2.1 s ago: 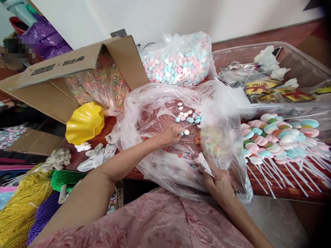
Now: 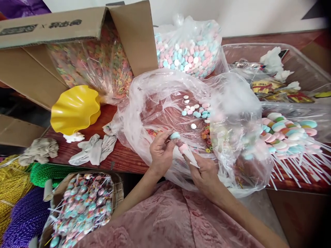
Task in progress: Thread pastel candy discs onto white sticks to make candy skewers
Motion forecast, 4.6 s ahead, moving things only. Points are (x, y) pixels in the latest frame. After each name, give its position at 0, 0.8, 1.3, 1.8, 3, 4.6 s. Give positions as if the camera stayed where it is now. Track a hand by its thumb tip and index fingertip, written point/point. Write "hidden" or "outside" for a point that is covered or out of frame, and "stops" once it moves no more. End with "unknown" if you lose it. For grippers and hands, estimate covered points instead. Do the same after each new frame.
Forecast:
bunch of white sticks: (190, 157) (205, 162) (222, 152) (247, 158) (208, 156) (236, 158)
pink and blue candy skewer: (183, 148) (193, 155) (209, 151) (231, 150) (199, 149) (217, 144)
blue candy disc: (175, 136) (189, 145) (203, 143) (228, 142) (195, 145) (215, 140)
red candy ring: hidden hidden hidden hidden (189, 141) (213, 136)
left hand: (177, 141)/(176, 132) (190, 149)/(191, 142) (202, 147)/(204, 136) (207, 134)/(206, 136) (192, 141)/(188, 136) (188, 112)/(185, 114)
right hand: (191, 160)/(180, 156) (193, 164)/(194, 175) (209, 157)/(202, 157) (231, 159)/(227, 166) (209, 163)/(201, 162) (218, 157)/(219, 168)

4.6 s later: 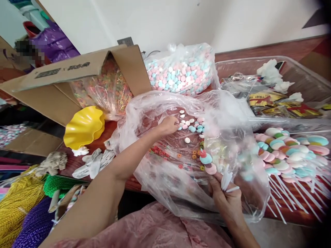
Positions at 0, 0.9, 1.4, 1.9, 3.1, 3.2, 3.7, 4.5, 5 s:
bunch of white sticks: (227, 180) (225, 180) (195, 176) (188, 179) (192, 179) (192, 182) (177, 183) stops
pink and blue candy skewer: (208, 163) (206, 163) (182, 164) (176, 165) (174, 168) (172, 169) (168, 167) (160, 164) (166, 164)
blue candy disc: (206, 158) (204, 159) (180, 161) (175, 163) (172, 165) (170, 167) (167, 166) (160, 164) (165, 163)
red candy ring: (203, 154) (201, 154) (176, 158) (171, 161) (169, 161) (167, 164) (164, 163) (158, 161) (162, 160)
blue and pink candy disc: (179, 128) (183, 133) (162, 154) (155, 155) (163, 159) (162, 161) (162, 162) (154, 158) (159, 157)
left hand: (181, 128)/(178, 130) (183, 134)/(187, 132) (164, 159)/(163, 150) (156, 159)/(155, 149) (163, 162)/(161, 153) (158, 158)/(156, 145) (159, 154)/(165, 158) (151, 146)/(160, 159) (158, 146)/(161, 153)
right hand: (208, 177)/(210, 190) (207, 179)/(206, 186) (191, 181)/(186, 179) (189, 186)/(179, 177) (181, 181)/(186, 195) (182, 182)/(186, 196) (181, 188)/(173, 189) (180, 190)/(172, 190) (189, 188)/(179, 177)

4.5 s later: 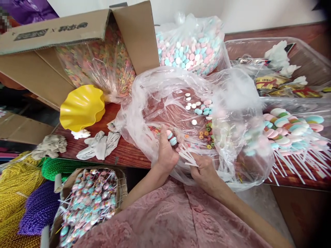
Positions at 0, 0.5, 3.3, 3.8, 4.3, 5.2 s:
bunch of white sticks: (188, 157) (188, 159) (225, 153) (219, 150) (212, 147) (213, 151)
white and orange candy skewer: hidden hidden hidden hidden (197, 141) (205, 145)
white candy disc: (188, 94) (188, 94) (188, 92) (189, 93) (181, 135) (184, 133)
left hand: (166, 122)/(174, 136) (172, 123)/(174, 130) (194, 73)/(193, 74) (191, 98)/(193, 96) (186, 138)/(183, 130) (189, 138)/(180, 127)
right hand: (192, 163)/(184, 164) (199, 162)/(189, 154) (214, 154)/(209, 160) unknown

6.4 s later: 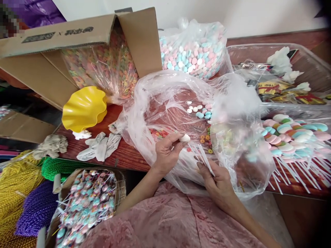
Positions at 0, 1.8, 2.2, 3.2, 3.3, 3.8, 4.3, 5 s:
bunch of white sticks: (205, 160) (243, 153) (227, 158) (207, 162) (207, 163) (210, 158) (221, 154) (224, 153)
white and orange candy skewer: (194, 152) (226, 144) (212, 149) (196, 152) (195, 153) (202, 150) (212, 151) (214, 151)
white candy disc: (185, 138) (225, 143) (212, 148) (196, 152) (195, 153) (200, 150) (206, 151) (215, 152)
orange candy ring: hidden hidden (202, 138) (189, 146) (189, 147) (198, 145) (205, 146) (212, 148)
left hand: (187, 144)/(184, 135) (202, 140)/(202, 139) (207, 141)/(203, 137) (194, 152)/(188, 145) (195, 153)/(191, 146) (198, 150)/(205, 142) (214, 160)/(226, 157) (189, 113)/(190, 114)
right hand: (202, 168)/(192, 158) (225, 158)/(227, 169) (219, 165)/(212, 163) (211, 172)/(199, 166) (210, 172)/(199, 166) (209, 167)/(202, 166) (214, 160)/(213, 169) (217, 159)/(211, 162)

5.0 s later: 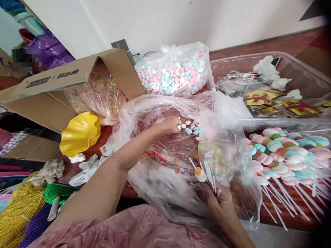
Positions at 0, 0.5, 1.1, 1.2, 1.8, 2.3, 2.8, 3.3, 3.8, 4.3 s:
bunch of white sticks: (210, 177) (190, 178) (184, 185) (184, 186) (188, 187) (182, 190) (185, 189) (186, 190) (190, 188) (233, 170)
white and orange candy skewer: (200, 174) (184, 177) (180, 175) (181, 175) (181, 179) (179, 179) (178, 181) (175, 184) (179, 183) (216, 164)
white candy disc: (201, 176) (185, 179) (183, 179) (184, 179) (184, 182) (183, 182) (184, 182) (179, 187) (183, 186) (218, 170)
orange candy ring: (198, 171) (181, 173) (179, 173) (180, 174) (179, 177) (178, 178) (177, 179) (175, 181) (180, 181) (216, 164)
white candy disc: (179, 127) (164, 160) (160, 168) (163, 171) (164, 169) (163, 172) (164, 172) (165, 173) (173, 179) (215, 158)
left hand: (176, 131)/(178, 132) (168, 167)/(166, 157) (163, 172)/(162, 165) (164, 173)/(164, 169) (161, 172)/(164, 163) (160, 171)/(169, 164) (161, 173)/(165, 164) (164, 176)/(168, 166) (174, 185)/(181, 180) (189, 162)/(191, 166)
right hand: (202, 184)/(197, 187) (191, 190)/(183, 187) (194, 197)/(188, 195) (196, 198)/(190, 197) (195, 199)/(185, 192) (195, 201)/(188, 199) (195, 203)/(187, 200) (185, 201)/(177, 201) (185, 195)/(180, 199) (215, 176)/(223, 191)

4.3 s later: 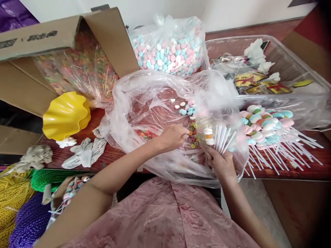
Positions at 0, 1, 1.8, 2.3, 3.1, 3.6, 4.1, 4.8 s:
bunch of white sticks: (223, 140) (202, 148) (189, 152) (197, 147) (206, 146) (203, 147) (202, 148) (183, 151)
white and orange candy skewer: (209, 136) (191, 145) (179, 149) (188, 147) (196, 145) (193, 145) (191, 147) (170, 149)
white candy disc: (210, 141) (194, 149) (182, 152) (190, 150) (198, 148) (196, 149) (193, 151) (176, 153)
orange candy ring: (209, 136) (191, 145) (179, 148) (186, 147) (196, 146) (194, 146) (191, 148) (173, 150)
white candy disc: (208, 132) (188, 141) (176, 144) (187, 145) (195, 142) (192, 143) (189, 144) (170, 147)
orange candy ring: hidden (179, 131) (170, 143) (183, 144) (192, 138) (189, 139) (186, 140) (166, 143)
white candy disc: (183, 104) (183, 104) (183, 104) (183, 104) (183, 104) (186, 108) (177, 118) (162, 140)
left hand: (185, 136)/(187, 140) (180, 134)/(180, 131) (175, 148)/(176, 141) (184, 147)/(188, 142) (179, 107)/(178, 109) (184, 110)/(186, 111) (179, 119)/(180, 117) (160, 144)/(162, 140)
right hand: (207, 147)/(214, 157) (197, 156)/(194, 160) (184, 159)/(182, 162) (190, 153)/(191, 161) (197, 152)/(201, 163) (196, 153)/(194, 160) (194, 156)/(192, 163) (179, 159)/(180, 166)

